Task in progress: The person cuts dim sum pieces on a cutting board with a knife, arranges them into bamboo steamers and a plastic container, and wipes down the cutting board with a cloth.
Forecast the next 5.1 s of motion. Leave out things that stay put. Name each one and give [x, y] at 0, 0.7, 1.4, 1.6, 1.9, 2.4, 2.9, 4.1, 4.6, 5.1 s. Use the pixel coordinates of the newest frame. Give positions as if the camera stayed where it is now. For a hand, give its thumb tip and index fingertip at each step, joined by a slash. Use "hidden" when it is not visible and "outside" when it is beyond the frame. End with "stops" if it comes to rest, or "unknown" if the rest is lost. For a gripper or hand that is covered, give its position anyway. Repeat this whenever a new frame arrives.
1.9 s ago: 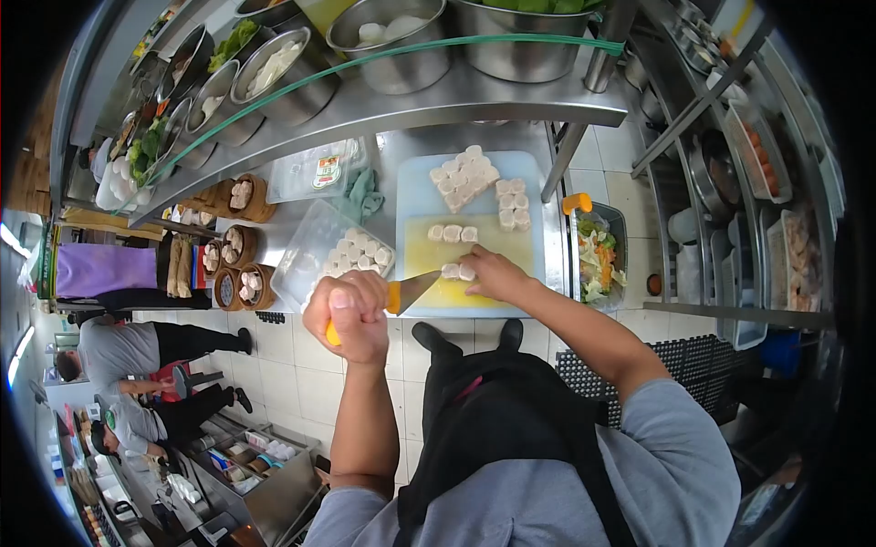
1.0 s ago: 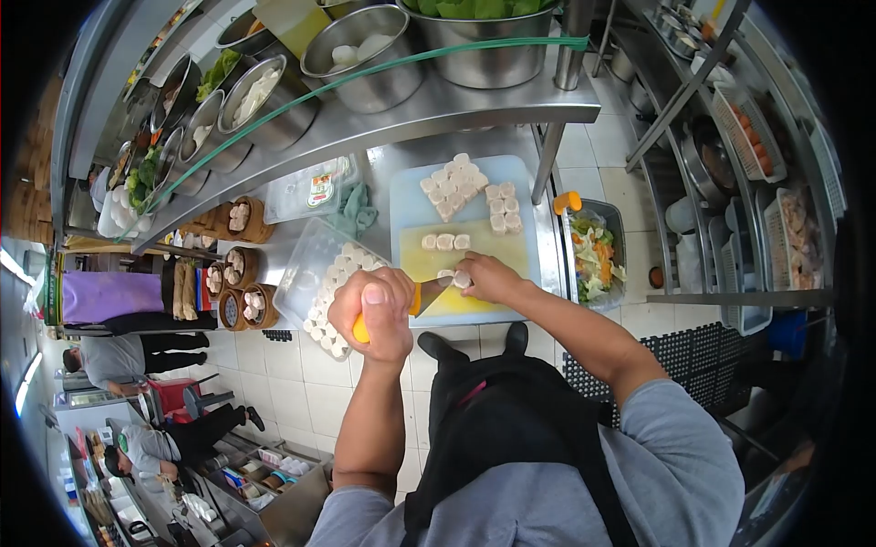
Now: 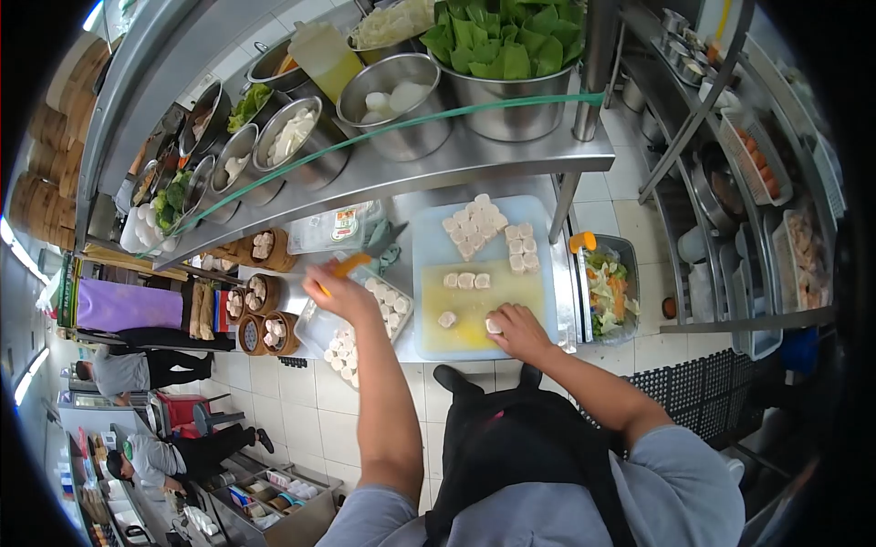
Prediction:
knife with yellow handle: [365, 254] [405, 286] stops
pale pink dumpling: [446, 319] [296, 352] [236, 363] [234, 347] [244, 338] hidden hidden [267, 338] stops
pale pink dumpling: [493, 325] [542, 317] [423, 288] [341, 305] [285, 322] [252, 336] [246, 328] stops
pale pink dumpling: hidden hidden [439, 307] [357, 319] [306, 333] [288, 345] [271, 336] [246, 340] stops
pale pink dumpling: [450, 280] [450, 280] hidden hidden hidden hidden hidden hidden [455, 277] [424, 299]
pale pink dumpling: [467, 280] [467, 280] [467, 280] [467, 280] [467, 280] [467, 280] [467, 280] [467, 280] [466, 274] [436, 294]
pale pink dumpling: [483, 280] [483, 280] [483, 280] [483, 280] [483, 280] [483, 280] [483, 280] [483, 280] [474, 271] [449, 291]
left hand: [310, 269]/[320, 269] [447, 326]/[450, 310] [271, 354]/[267, 354] [269, 344]/[263, 348] [276, 340]/[267, 342] [247, 341]/[241, 331] [236, 342]/[226, 327] [434, 296]/[441, 273] [458, 289]/[454, 269] [432, 309]/[431, 287]
right hand: [493, 337]/[492, 318] [538, 305]/[532, 307] [417, 274]/[410, 282] [329, 293]/[328, 302] [275, 309]/[275, 321] [255, 315]/[257, 336] [256, 310]/[251, 331] [452, 328]/[456, 335] [442, 338]/[450, 346] [447, 275]/[453, 284]

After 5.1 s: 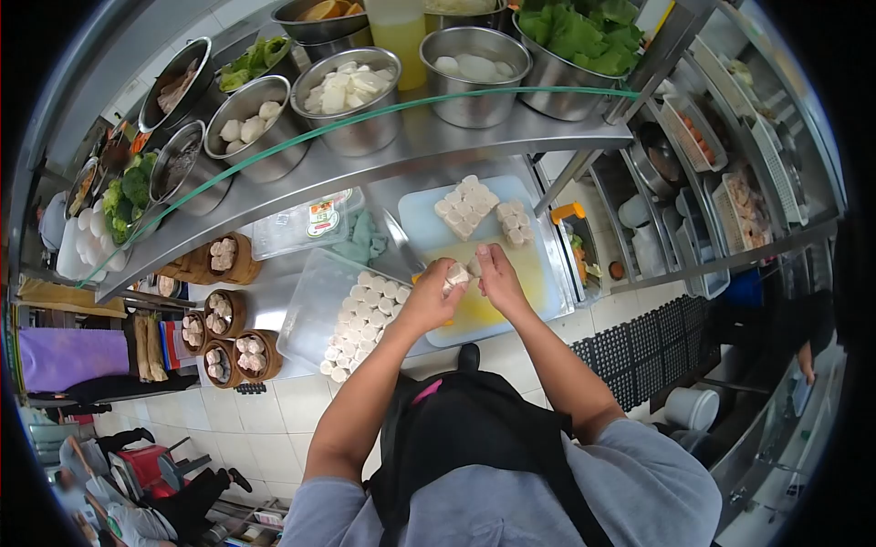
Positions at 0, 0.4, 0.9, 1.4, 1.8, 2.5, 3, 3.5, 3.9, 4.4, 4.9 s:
pale pink dumpling: [213, 357] [213, 357] [213, 357] [213, 357] [213, 357] [213, 357] [213, 357] [213, 357] [201, 361] [241, 345] [241, 344]
pale pink dumpling: [216, 371] [216, 371] [216, 371] [216, 371] [216, 371] [216, 371] [216, 371] [216, 371] [202, 377] [241, 361] [244, 360]
pale pink dumpling: [453, 278] [429, 289] [345, 342] [223, 395] [221, 387] [218, 375] [218, 375] [218, 375] [215, 381] [254, 366] [254, 366]
pale pink dumpling: [461, 272] [438, 288] [364, 319] [244, 349] [215, 353] [224, 367] [207, 361] [218, 360] [211, 365] [255, 350] [254, 349]
bamboo steamer with perforated liner: [220, 364] [220, 364] [220, 364] [220, 364] [220, 364] [220, 364] [220, 364] [222, 363] [214, 368] [248, 354] [247, 354]
left hand: [464, 287]/[456, 265] [441, 290]/[437, 279] [357, 358]/[338, 324] [222, 394]/[220, 387] [210, 375]/[204, 370] [224, 382]/[209, 365] [212, 369]/[204, 361] [199, 368]/[195, 364] [192, 374]/[191, 370] [225, 358]/[225, 353] [206, 355]/[199, 350]
right hand: [478, 249]/[476, 260] [474, 256]/[474, 253] [367, 283]/[364, 310] [232, 327]/[231, 342] [204, 325]/[203, 348] [205, 345]/[225, 355] [199, 338]/[215, 344] [265, 327]/[271, 336] [275, 333]/[277, 343] [248, 339]/[261, 341] [255, 341]/[263, 342]

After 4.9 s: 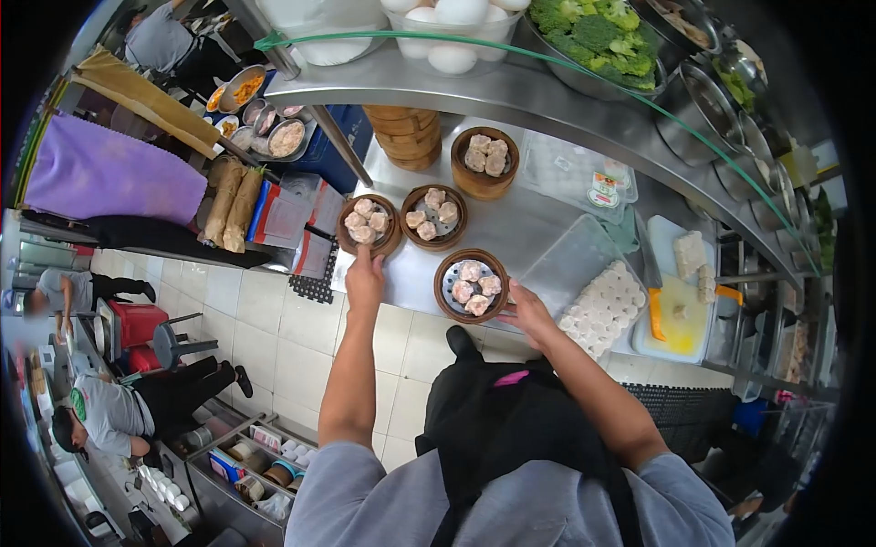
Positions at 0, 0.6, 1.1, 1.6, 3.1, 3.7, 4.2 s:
bamboo steamer with dumplings: [368, 224] [473, 279] stops
bamboo steamer with dumplings: [433, 216] [433, 216] [433, 216] [425, 215] [473, 282] stops
left hand: [379, 257]/[369, 246] [456, 324]/[456, 309] [398, 232]/[391, 220] [407, 228]/[394, 211] [439, 283]/[439, 256] [415, 222]/[418, 218] [465, 157]/[461, 148]
right hand: [512, 279]/[498, 279] [521, 270]/[502, 270] [519, 270]/[499, 266] [515, 269]/[500, 266] [525, 262]/[499, 252] [538, 240]/[516, 237] [523, 182]/[518, 190]

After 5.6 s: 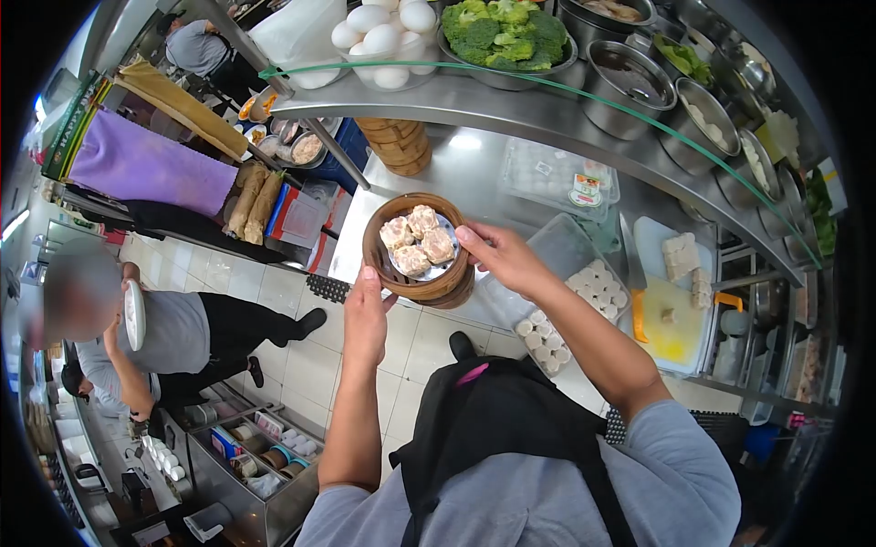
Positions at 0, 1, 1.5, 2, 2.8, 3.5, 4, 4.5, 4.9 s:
bamboo steamer with dumplings: [441, 284] [402, 259] [363, 215] [364, 210] hidden hidden hidden hidden hidden
bamboo steamer with perforated liner: [437, 278] [397, 252] [360, 205] [360, 200] hidden hidden hidden hidden hidden
bamboo steamer with dumplings: [433, 271] [398, 246] [358, 195] [356, 191] hidden hidden hidden hidden hidden
bamboo steamer with dumplings: [428, 265] [393, 238] [354, 183] [352, 181] hidden hidden hidden hidden hidden
short stack of bamboo steamers with dumplings: [418, 246] [381, 217] [343, 155] stops
left hand: [366, 267]/[379, 253] [343, 236]/[334, 217] [304, 159]/[303, 152] [307, 207]/[299, 195] [510, 316]/[488, 294] [469, 371]/[461, 356] [421, 405]/[413, 391] [376, 457]/[372, 449] [403, 481]/[407, 478]
right hand: [458, 230]/[451, 224] [436, 215]/[419, 224] [391, 157]/[392, 173] [482, 241]/[473, 249] [635, 357]/[629, 360] [598, 384]/[587, 379] [489, 398]/[476, 390] [418, 426]/[408, 417] [403, 432]/[393, 421]

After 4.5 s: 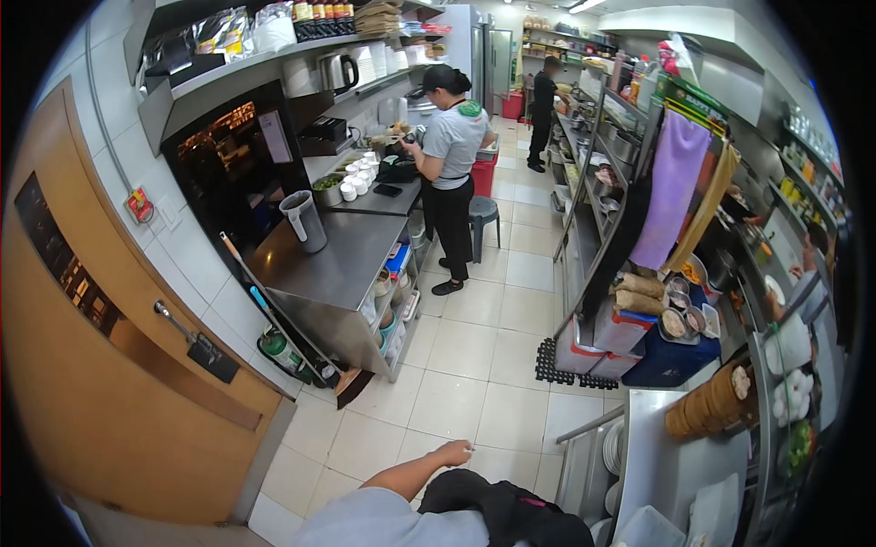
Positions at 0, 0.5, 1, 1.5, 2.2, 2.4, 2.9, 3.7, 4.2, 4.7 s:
empty bamboo steamer: hidden hidden hidden hidden hidden hidden hidden [649, 457] [647, 477] [647, 477]
left hand: [469, 456]/[470, 449] [422, 477]/[421, 478] [445, 460]/[446, 460] unknown

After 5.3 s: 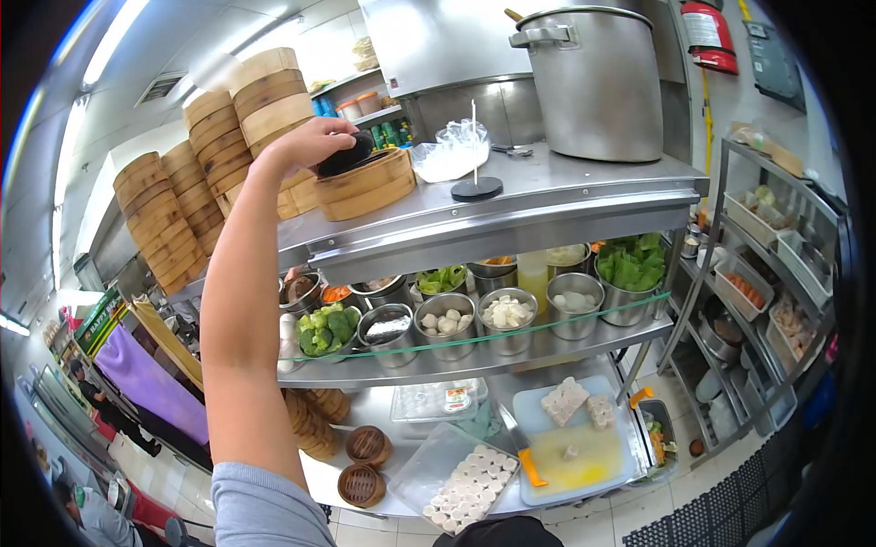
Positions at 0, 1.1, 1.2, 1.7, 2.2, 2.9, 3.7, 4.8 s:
round perforated metal liner: [345, 153] [356, 446] [355, 439] [395, 470] [361, 474] [361, 486] stops
round perforated metal liner: hidden hidden hidden [421, 465] [416, 473] [405, 491] [354, 438] [357, 443]
round perforated metal liner: hidden hidden hidden [398, 464] [392, 473] [391, 485] [440, 490] hidden
left hand: [352, 145]/[358, 138] [354, 442]/[350, 441] [346, 438]/[341, 437] [381, 463]/[383, 462] [350, 469]/[356, 471] [367, 482]/[373, 473] [339, 449]/[342, 434] unknown
right hand: [558, 523]/[554, 520] [561, 546]/[558, 546] [548, 535]/[548, 537] [404, 461]/[406, 458] [400, 471]/[401, 468] [398, 480]/[399, 477] [443, 487]/[445, 479] unknown

